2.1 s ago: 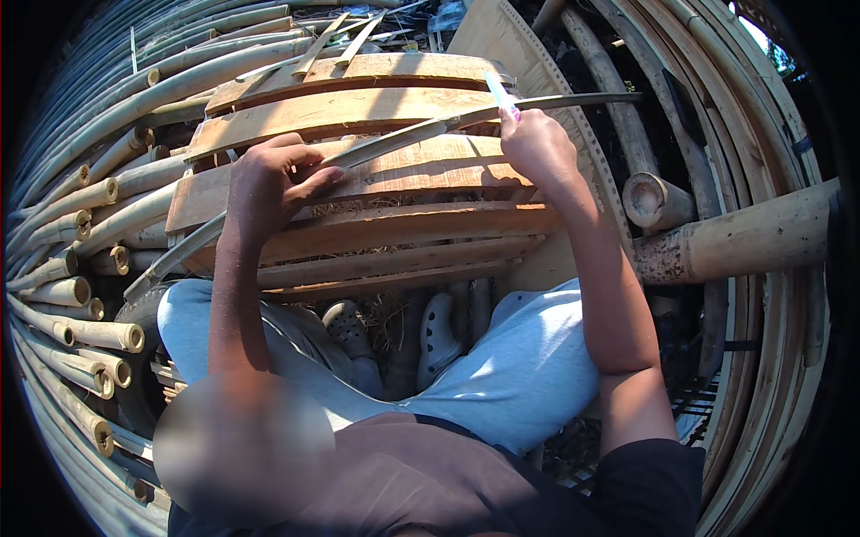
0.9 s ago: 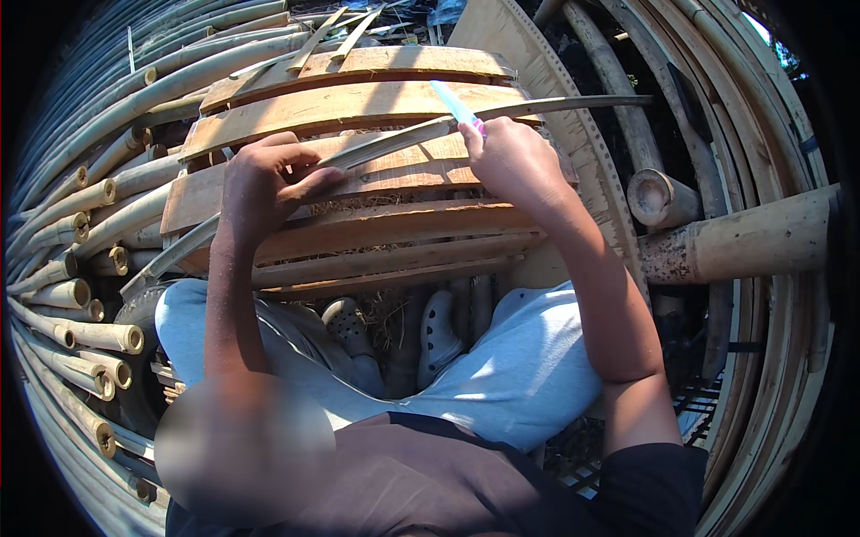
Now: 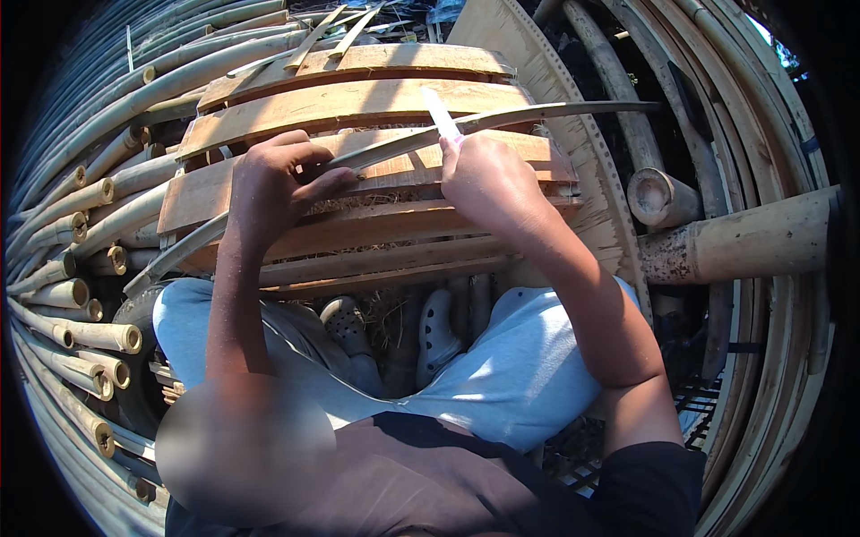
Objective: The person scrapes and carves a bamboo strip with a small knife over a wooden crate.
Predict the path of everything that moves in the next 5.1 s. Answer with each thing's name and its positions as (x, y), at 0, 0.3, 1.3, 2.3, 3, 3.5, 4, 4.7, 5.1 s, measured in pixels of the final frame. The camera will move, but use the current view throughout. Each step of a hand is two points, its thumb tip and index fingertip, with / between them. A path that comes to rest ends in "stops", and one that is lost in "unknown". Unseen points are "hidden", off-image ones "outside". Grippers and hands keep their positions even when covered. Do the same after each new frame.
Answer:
small knife with pink handle: (447, 129) (452, 126) (475, 111) (465, 119) (472, 125) (481, 117) (438, 135) (443, 135) (442, 141)
left hand: (352, 176)/(326, 163) (355, 175)/(328, 163) (363, 174)/(342, 166) (364, 175)/(344, 164) (364, 172)/(342, 164) (360, 172)/(337, 165) stops
right hand: (456, 136)/(477, 163) (455, 144)/(468, 164) (459, 139)/(474, 161) (450, 146)/(469, 168) (473, 143)/(482, 160) (476, 138)/(486, 159) (446, 150)/(460, 170) (442, 153)/(457, 184) (440, 156)/(458, 186)

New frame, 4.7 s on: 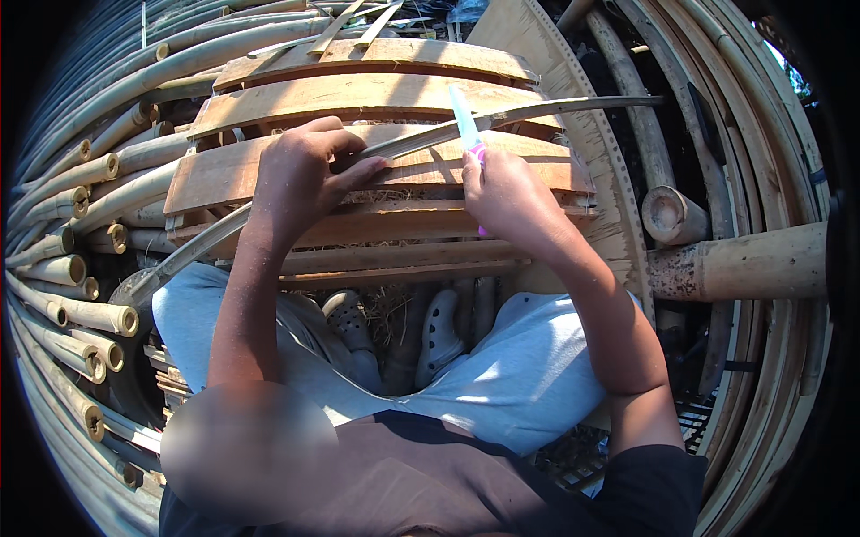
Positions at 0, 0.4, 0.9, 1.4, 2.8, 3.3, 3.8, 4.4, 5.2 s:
long bamboo strip: (417, 141) (417, 142) (422, 141) (436, 144) (465, 149) (476, 153) (466, 156) (447, 168) (452, 159)
small knife with pink handle: (470, 136) (469, 142) (479, 131) (522, 102) (557, 100) (538, 134) (522, 133) (560, 132) (553, 118)
left hand: (383, 163)/(357, 151) (381, 164)/(358, 152) (385, 166)/(360, 153) (381, 175)/(364, 155) (359, 186)/(353, 173) (401, 184)/(373, 181) (410, 182)/(380, 180) (400, 181)/(388, 175) (401, 178)/(380, 174)
right hand: (469, 154)/(479, 186) (466, 156)/(480, 187) (465, 158)/(482, 188) (508, 133)/(522, 132) (563, 115)/(553, 127) (554, 142)/(548, 170) (533, 143)/(532, 169) (554, 144)/(546, 173) (542, 137)/(535, 163)

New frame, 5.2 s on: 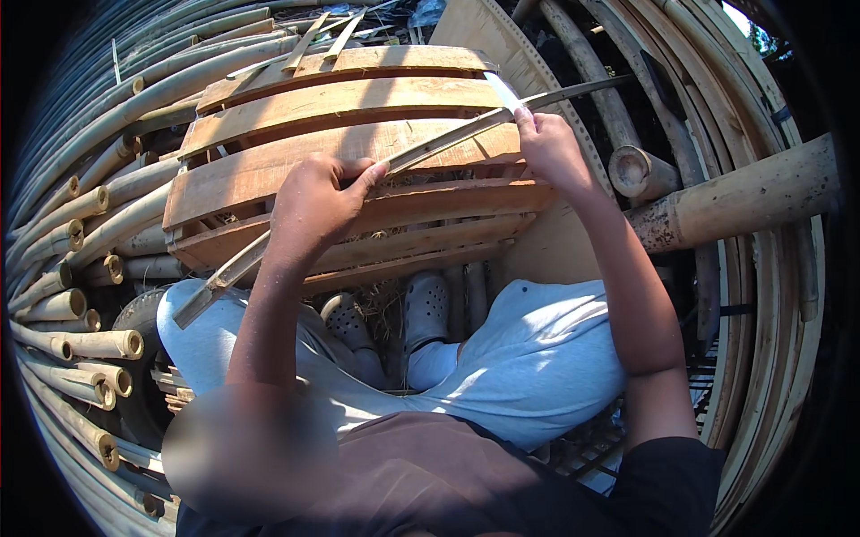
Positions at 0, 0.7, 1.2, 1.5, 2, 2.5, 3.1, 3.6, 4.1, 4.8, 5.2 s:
long bamboo strip: (423, 150) (421, 145) (421, 152) (419, 150) (423, 157) (430, 158) (431, 155) (448, 146) (453, 129) (463, 138) (469, 137)
small knife with pink handle: (512, 102) (493, 110) (471, 125) (484, 114) (468, 132) (469, 139) (421, 166) (492, 116) (522, 92) (463, 136) (514, 106)
left hand: (380, 172)/(360, 173) (372, 171)/(355, 171) (380, 173)/(362, 173) (377, 172)/(359, 173) (386, 177)/(363, 177) (385, 177)/(364, 177) (383, 182)/(367, 179) (386, 189)/(378, 186) (363, 189)/(339, 190) (373, 180)/(357, 188) (379, 180)/(361, 188)
right hand: (504, 120)/(502, 146) (493, 122)/(494, 149) (485, 131)/(491, 159) (490, 125)/(491, 157) (479, 139)/(485, 165) (473, 144)/(474, 164) (446, 165)/(457, 192) (474, 131)/(486, 152) (534, 100)/(526, 123) (483, 130)/(491, 172) (508, 111)/(512, 144)

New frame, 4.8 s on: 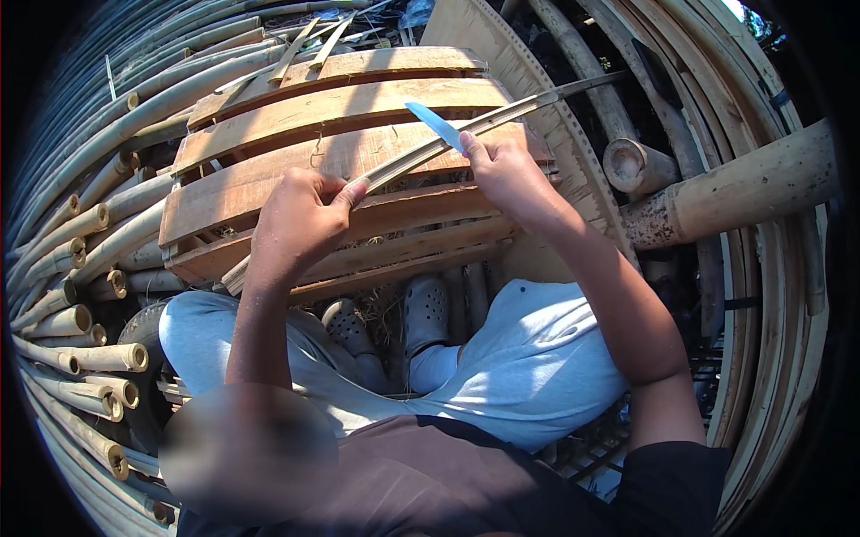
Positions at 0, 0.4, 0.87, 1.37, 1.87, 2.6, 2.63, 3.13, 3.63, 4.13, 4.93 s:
long bamboo strip: (450, 138) (455, 137) (440, 130) (443, 133) (443, 129) (451, 138) (453, 137) (449, 137) (454, 140) (465, 141) (478, 119)
small knife with pink handle: (451, 136) (502, 102) (478, 106) (449, 116) (484, 112) (487, 114) (490, 114) (470, 117) (440, 132) (429, 151) (636, 29)
black smartphone: (656, 74) (656, 74) (656, 74) (656, 74) (656, 74) (656, 74) (656, 74) (656, 74) (656, 74) (656, 74) (646, 55)
left hand: (360, 186)/(346, 195) (365, 187)/(349, 195) (365, 174)/(348, 164) (374, 172)/(350, 166) (372, 172)/(349, 163) (369, 183)/(350, 189) (370, 182)/(351, 187) (372, 182)/(357, 184) (385, 189)/(370, 194) (385, 193)/(367, 192) (378, 186)/(363, 187)
right hand: (471, 128)/(482, 171) (496, 107)/(502, 140) (496, 101)/(504, 140) (464, 120)/(479, 163) (493, 118)/(495, 149) (463, 143)/(470, 179) (470, 136)/(476, 172) (475, 128)/(475, 158) (464, 136)/(465, 170) (446, 151)/(448, 186) (630, 47)/(648, 54)

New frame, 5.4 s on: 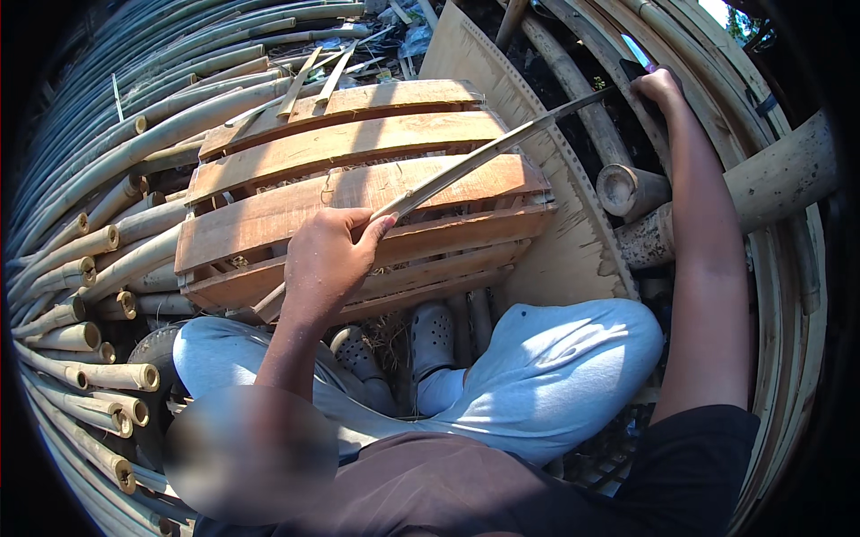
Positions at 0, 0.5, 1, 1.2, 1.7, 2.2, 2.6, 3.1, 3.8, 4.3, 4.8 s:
small knife with pink handle: (645, 62) (557, 43) (525, 87) (528, 89) (636, 59) (639, 53) (455, 174) (507, 114) (464, 157) (506, 134) (455, 158)
black smartphone: (633, 72) (556, 45) (524, 60) (527, 59) (623, 70) (630, 67) (643, 92) stops
left hand: (389, 221)/(376, 220) (389, 221)/(375, 222) (388, 222)/(375, 223) (390, 223)/(376, 224) (390, 222)/(376, 224) (391, 223)/(379, 223) (388, 229)/(376, 230) (376, 220)/(362, 241) (387, 224)/(376, 244) (388, 224)/(375, 235) (387, 229)/(374, 233)
right hand: (632, 86)/(644, 83) (574, 76)/(586, 66) (542, 102)/(563, 103) (544, 102)/(561, 103) (621, 84)/(635, 84) (628, 76)/(636, 75) (466, 193)/(484, 190) (511, 132)/(514, 141) (477, 159)/(481, 198) (502, 150)/(505, 175) (482, 161)/(477, 194)

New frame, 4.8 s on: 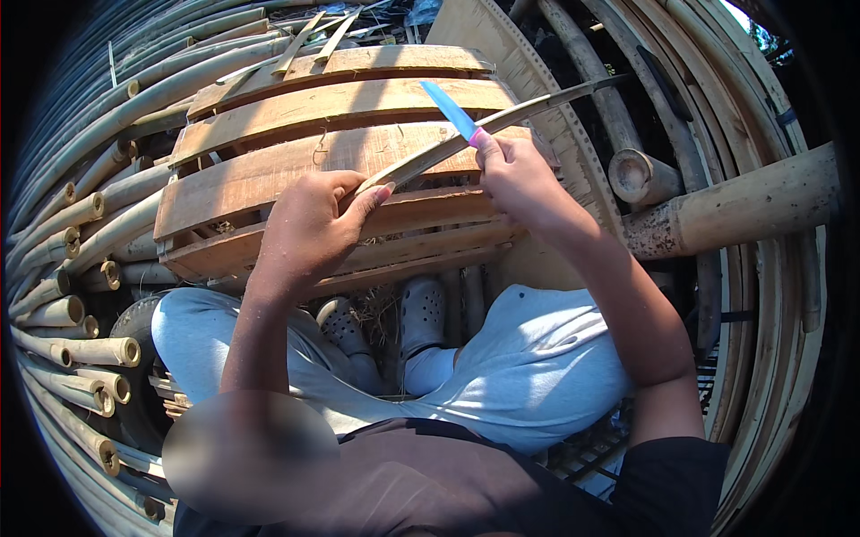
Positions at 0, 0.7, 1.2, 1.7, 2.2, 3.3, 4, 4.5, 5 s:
long bamboo strip: (477, 129) (479, 128) (478, 132) (482, 132) (479, 129) (498, 110) (499, 111) (501, 107) (485, 105)
small knife with pink handle: (465, 125) (527, 105) (446, 141) (463, 130) (494, 118) (515, 96) (442, 135) (508, 98) (509, 94)
left hand: (386, 195)/(372, 199) (383, 192)/(370, 189) (383, 197)/(367, 191) (391, 200)/(375, 189) (383, 200)/(369, 192) (390, 169)/(390, 202) (394, 172)/(387, 195) (390, 164)/(391, 191) (367, 153)/(368, 188)
right hand: (494, 131)/(486, 165) (519, 119)/(506, 148) (469, 144)/(463, 181) (467, 150)/(457, 179) (487, 137)/(476, 174) (521, 101)/(518, 130) (474, 126)/(478, 168) (504, 110)/(496, 148) (528, 97)/(524, 131)

